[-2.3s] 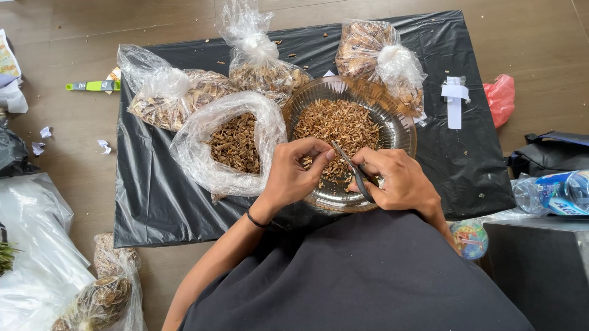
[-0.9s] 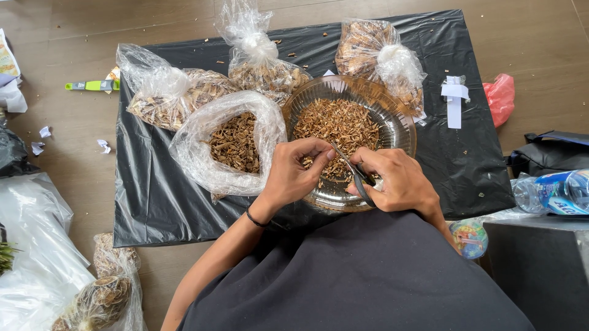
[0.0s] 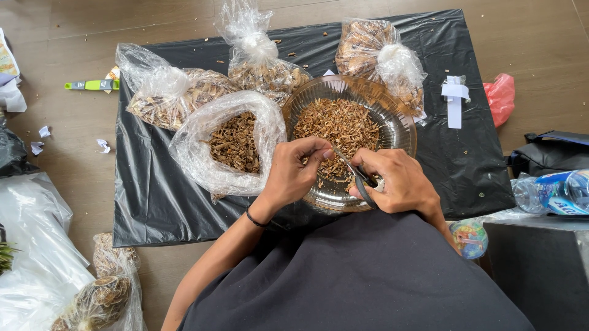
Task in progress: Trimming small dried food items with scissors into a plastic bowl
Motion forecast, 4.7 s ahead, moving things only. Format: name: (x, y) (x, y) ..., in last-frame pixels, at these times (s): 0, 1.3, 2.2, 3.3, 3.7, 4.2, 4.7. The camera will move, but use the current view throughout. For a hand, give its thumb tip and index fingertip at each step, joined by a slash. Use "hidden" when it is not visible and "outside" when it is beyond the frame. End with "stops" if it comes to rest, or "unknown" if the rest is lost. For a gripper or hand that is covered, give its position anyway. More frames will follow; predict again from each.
black-handled scissors: (354, 170) (354, 170) (354, 170) (353, 166) (369, 154) stops
left hand: (328, 146)/(339, 152) (330, 147)/(335, 155) (332, 150)/(335, 158) (328, 150)/(328, 149) (300, 153)/(302, 152) (233, 133)/(237, 121) (228, 135)/(243, 115)
right hand: (351, 191)/(355, 172) (351, 190)/(354, 171) (349, 189)/(354, 171) (347, 187)/(352, 167) (355, 168)/(358, 142) stops

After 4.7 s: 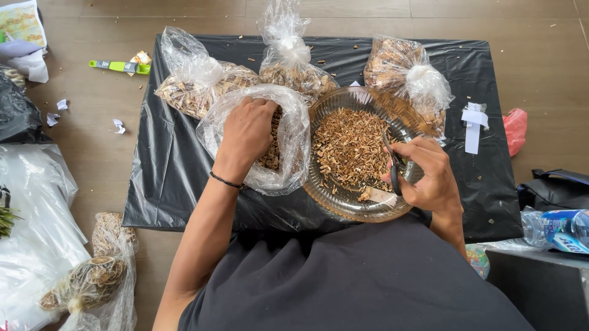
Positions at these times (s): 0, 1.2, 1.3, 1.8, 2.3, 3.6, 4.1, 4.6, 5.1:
left hand: (254, 128)/(271, 111) (252, 122)/(272, 116) (251, 125)/(271, 124) (269, 125)/(275, 124) (266, 130)/(272, 131) (240, 139)/(266, 119) (237, 139)/(268, 131) (255, 129)/(264, 132) (264, 130)/(267, 136)

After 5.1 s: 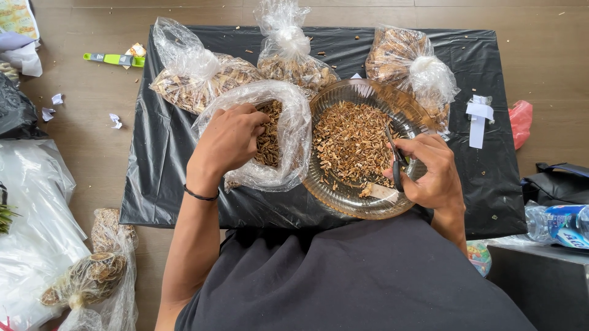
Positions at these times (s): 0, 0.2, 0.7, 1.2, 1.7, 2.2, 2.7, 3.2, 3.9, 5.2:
black-handled scissors: (396, 153) (396, 153) (395, 153) (395, 152) (392, 153) (388, 174) (382, 169) (378, 166) stops
pinch of dried brown pieces: hidden hidden hidden (259, 132) (307, 140) (367, 150) (365, 146) (363, 149) stops
left hand: (262, 126)/(266, 132) (264, 131)/(264, 134) (264, 133)/(267, 138) (267, 133)/(268, 134) (332, 147)/(338, 152) (362, 154)/(371, 159) (366, 153)/(370, 157) (362, 156)/(363, 161) (355, 152)/(352, 157) (358, 154)/(354, 159)
right hand: (381, 170)/(390, 147) (382, 170)/(391, 147) (381, 170)/(392, 147) (382, 170)/(392, 148) (381, 166)/(393, 144) (378, 193)/(377, 171) (371, 186)/(374, 167) (370, 185)/(374, 169) (376, 181)/(373, 163) (384, 180)/(374, 162)

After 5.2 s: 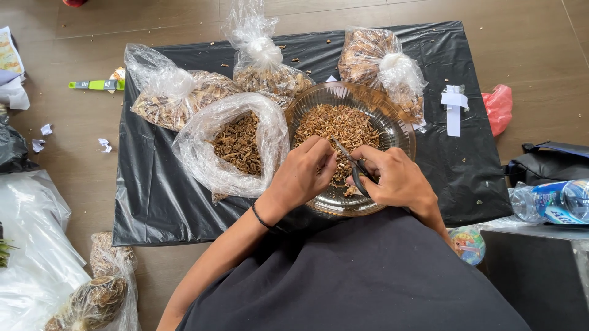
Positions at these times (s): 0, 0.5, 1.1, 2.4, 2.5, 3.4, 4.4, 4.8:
left hand: (332, 156)/(328, 161) (333, 153)/(332, 156) (330, 153)/(331, 159) (330, 155)/(331, 160) (331, 155)/(334, 159) (335, 156)/(342, 158) (333, 152)/(343, 154) (330, 149)/(338, 152)
right hand: (362, 177)/(350, 161) (350, 185)/(350, 167) (357, 182)/(347, 165) (362, 180)/(350, 162) (359, 181)/(348, 162) (350, 183)/(349, 167) stops

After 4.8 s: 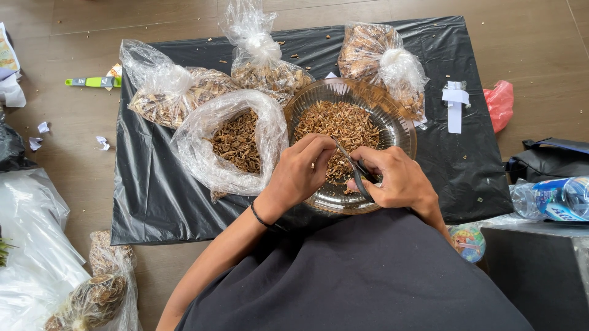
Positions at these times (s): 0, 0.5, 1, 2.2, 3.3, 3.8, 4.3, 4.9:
black-handled scissors: (353, 163) (353, 162) (352, 163) (352, 162) (348, 162) (344, 146) (346, 155) (344, 153)
pinch of dried brown pieces: (336, 144) (335, 144) (334, 146) (335, 146) (333, 145) (326, 132) (324, 137) (325, 138)
left hand: (330, 147)/(338, 150) (332, 146)/(332, 150) (332, 150)/(338, 156) (334, 149)/(335, 157) (330, 149)/(331, 156) (323, 133)/(325, 139) (320, 137)/(326, 144) (324, 138)/(328, 146)
right hand: (351, 183)/(351, 168) (350, 183)/(348, 167) (349, 185)/(348, 165) (356, 179)/(346, 160) (343, 186)/(343, 167) (338, 166)/(339, 150) (341, 170)/(340, 155) (340, 170)/(340, 156)

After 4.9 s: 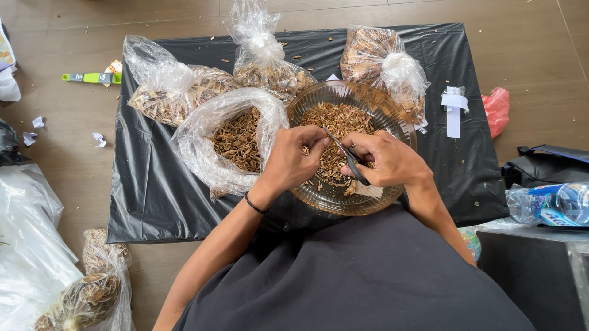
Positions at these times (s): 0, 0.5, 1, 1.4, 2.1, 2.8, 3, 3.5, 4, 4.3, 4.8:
black-handled scissors: (347, 153) (348, 150) (349, 153) (348, 153) (346, 154) (345, 153) (344, 153) (349, 148) (349, 139) (360, 129) (369, 129)
left hand: (328, 137)/(332, 145) (330, 136)/(333, 145) (327, 138)/(332, 145) (324, 141)/(328, 147) (324, 140)/(330, 148) (323, 140)/(329, 148) (323, 141)/(327, 147) (325, 144)/(329, 151) (341, 151)/(334, 159) (340, 195)/(332, 189) (235, 138)/(240, 130)
right hand: (343, 170)/(343, 156) (346, 169)/(344, 157) (344, 171)/(346, 159) (344, 171)/(345, 160) (343, 171)/(344, 161) (342, 170)/(345, 159) (341, 170)/(342, 158) (343, 165)/(344, 151) (340, 162)/(344, 143) (346, 150)/(352, 128) (359, 144)/(361, 125)

